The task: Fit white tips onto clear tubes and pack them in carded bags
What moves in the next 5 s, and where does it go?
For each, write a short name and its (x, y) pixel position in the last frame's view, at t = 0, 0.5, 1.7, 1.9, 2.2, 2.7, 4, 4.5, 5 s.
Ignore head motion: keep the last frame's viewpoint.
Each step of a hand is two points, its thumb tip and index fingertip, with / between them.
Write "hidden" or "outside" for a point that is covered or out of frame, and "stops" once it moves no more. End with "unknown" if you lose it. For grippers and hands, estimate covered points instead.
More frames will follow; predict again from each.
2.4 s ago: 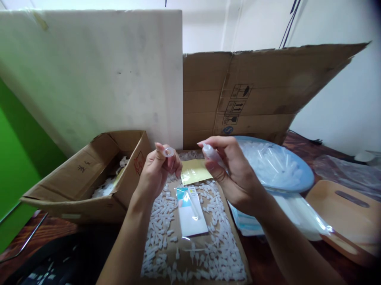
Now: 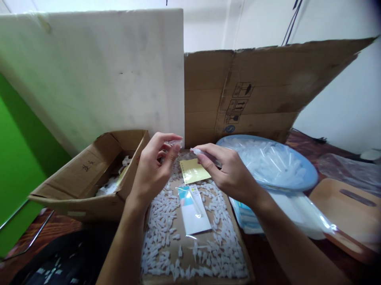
translucent plastic tube: (206, 157) (207, 159) (210, 155) (212, 153) (221, 153) (233, 153) (207, 153) (196, 144) (198, 147)
small clear tip cap: (175, 144) (174, 143) (188, 152) (191, 153) (196, 155) (201, 154) (184, 152) (176, 146) (181, 150)
left hand: (182, 147)/(183, 141) (180, 147)/(181, 141) (187, 153)/(192, 147) (193, 155)/(196, 150) (199, 157)/(202, 151) (199, 158)/(203, 151) (193, 155)/(195, 149) (185, 152)/(187, 143) (191, 153)/(191, 145)
right hand: (196, 156)/(191, 154) (196, 160)/(200, 160) (205, 153)/(194, 154) (203, 152)/(197, 155) (199, 157)/(198, 154) (205, 158)/(209, 157) (203, 157)/(203, 149) (207, 149)/(211, 135) (213, 150)/(211, 149)

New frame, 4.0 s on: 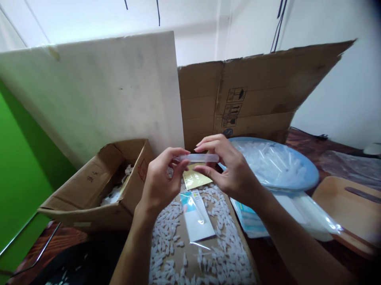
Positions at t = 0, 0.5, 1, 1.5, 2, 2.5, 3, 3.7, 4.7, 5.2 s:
translucent plastic tube: (202, 158) (191, 151) (194, 154) (199, 152) (193, 161) (194, 161) (204, 154) (206, 154) (212, 152) (195, 156)
small clear tip cap: (180, 158) (173, 153) (178, 157) (178, 153) (176, 163) (181, 163) (187, 158) (189, 159) (193, 155) hidden
clear bag with white and teal card: (197, 217) (197, 217) (197, 217) (197, 217) (197, 217) (197, 217) (203, 221) (210, 227) (182, 152) (190, 145)
white adhesive backing strip: (205, 254) (205, 254) (205, 254) (205, 254) (205, 254) (205, 254) (214, 263) (225, 274) (192, 139) (216, 132)
left hand: (189, 162)/(190, 156) (181, 159)/(183, 150) (187, 160)/(187, 152) (186, 154)/(188, 151) (175, 144)/(177, 178) (182, 149)/(184, 177) unknown
right hand: (198, 162)/(198, 155) (201, 155)/(204, 141) (207, 155)/(205, 155) (207, 154)/(208, 149) (204, 161)/(198, 157) (201, 158)/(198, 154) (209, 152)/(212, 146) (211, 151)/(212, 147) (219, 150)/(226, 141) (210, 153)/(211, 147)

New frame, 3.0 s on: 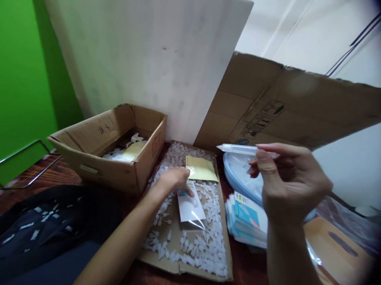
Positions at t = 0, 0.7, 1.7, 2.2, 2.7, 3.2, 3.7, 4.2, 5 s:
translucent plastic tube: (247, 150) (248, 151) (264, 151) (234, 148) (212, 139) (206, 133) hidden hidden hidden
small clear tip cap: (223, 147) (224, 149) (238, 146) hidden hidden hidden hidden hidden hidden
clear bag with white and teal card: (193, 210) (196, 216) (201, 141) (216, 137) (222, 138) (214, 132) (239, 163) (222, 195) (217, 192)
white adhesive backing strip: (194, 247) (198, 258) (221, 132) (259, 134) (279, 141) (269, 131) (259, 129) (214, 152) (210, 154)
right hand: (255, 150)/(263, 145) (257, 150)/(260, 146) (276, 152)/(287, 146) (254, 152)/(258, 146) (237, 164)/(235, 132) (232, 157)/(235, 133) (259, 139)/(246, 137) (220, 157)/(207, 158) (216, 161)/(204, 163)

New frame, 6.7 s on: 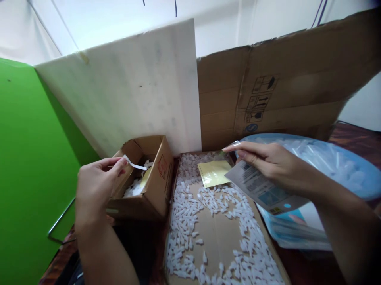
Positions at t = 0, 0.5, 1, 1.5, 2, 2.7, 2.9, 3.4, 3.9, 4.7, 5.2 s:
clear bag with white and teal card: (264, 185) (262, 186) (259, 186) (254, 188) (253, 191) (249, 186) (243, 178) (224, 171) (218, 173) (227, 180) (224, 182)
white adhesive backing strip: (135, 165) (133, 166) (135, 166) (135, 169) (136, 182) hidden hidden hidden hidden hidden hidden
left hand: (129, 160)/(126, 161) (133, 158)/(131, 158) (136, 159)/(132, 159) (136, 160)/(132, 161) (131, 161)/(126, 159) (182, 169)/(178, 168) (220, 185)/(216, 176) (217, 155)/(213, 153) (208, 150)/(197, 139) (222, 155)/(204, 145) (217, 154)/(227, 147)
right hand: (235, 152)/(223, 153) (233, 153)/(223, 154) (230, 156)/(220, 158) (227, 158)/(217, 160) (231, 160)/(220, 161) (235, 152)/(221, 152) (241, 145)/(226, 145) (241, 141)/(232, 145) (242, 140)/(229, 146) (219, 164)/(207, 153) (227, 150)/(226, 159)

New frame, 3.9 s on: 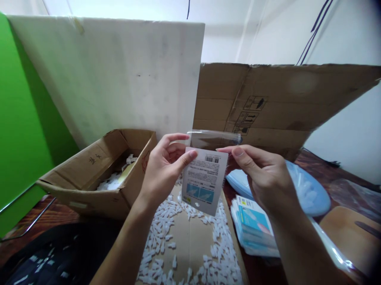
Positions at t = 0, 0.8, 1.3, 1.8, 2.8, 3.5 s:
clear bag with white and teal card: (204, 177) (212, 184) (210, 185) (205, 183) (201, 175) (211, 169)
left hand: (200, 151)/(189, 139) (212, 159)/(196, 146) (208, 156)/(217, 151) (208, 158)/(207, 150) (198, 148)/(197, 150) (194, 147)/(189, 144)
right hand: (233, 147)/(219, 151) (207, 167)/(196, 155) (217, 155)/(214, 164) (225, 154)/(219, 152) (215, 156)/(214, 154) (227, 153)/(219, 156)

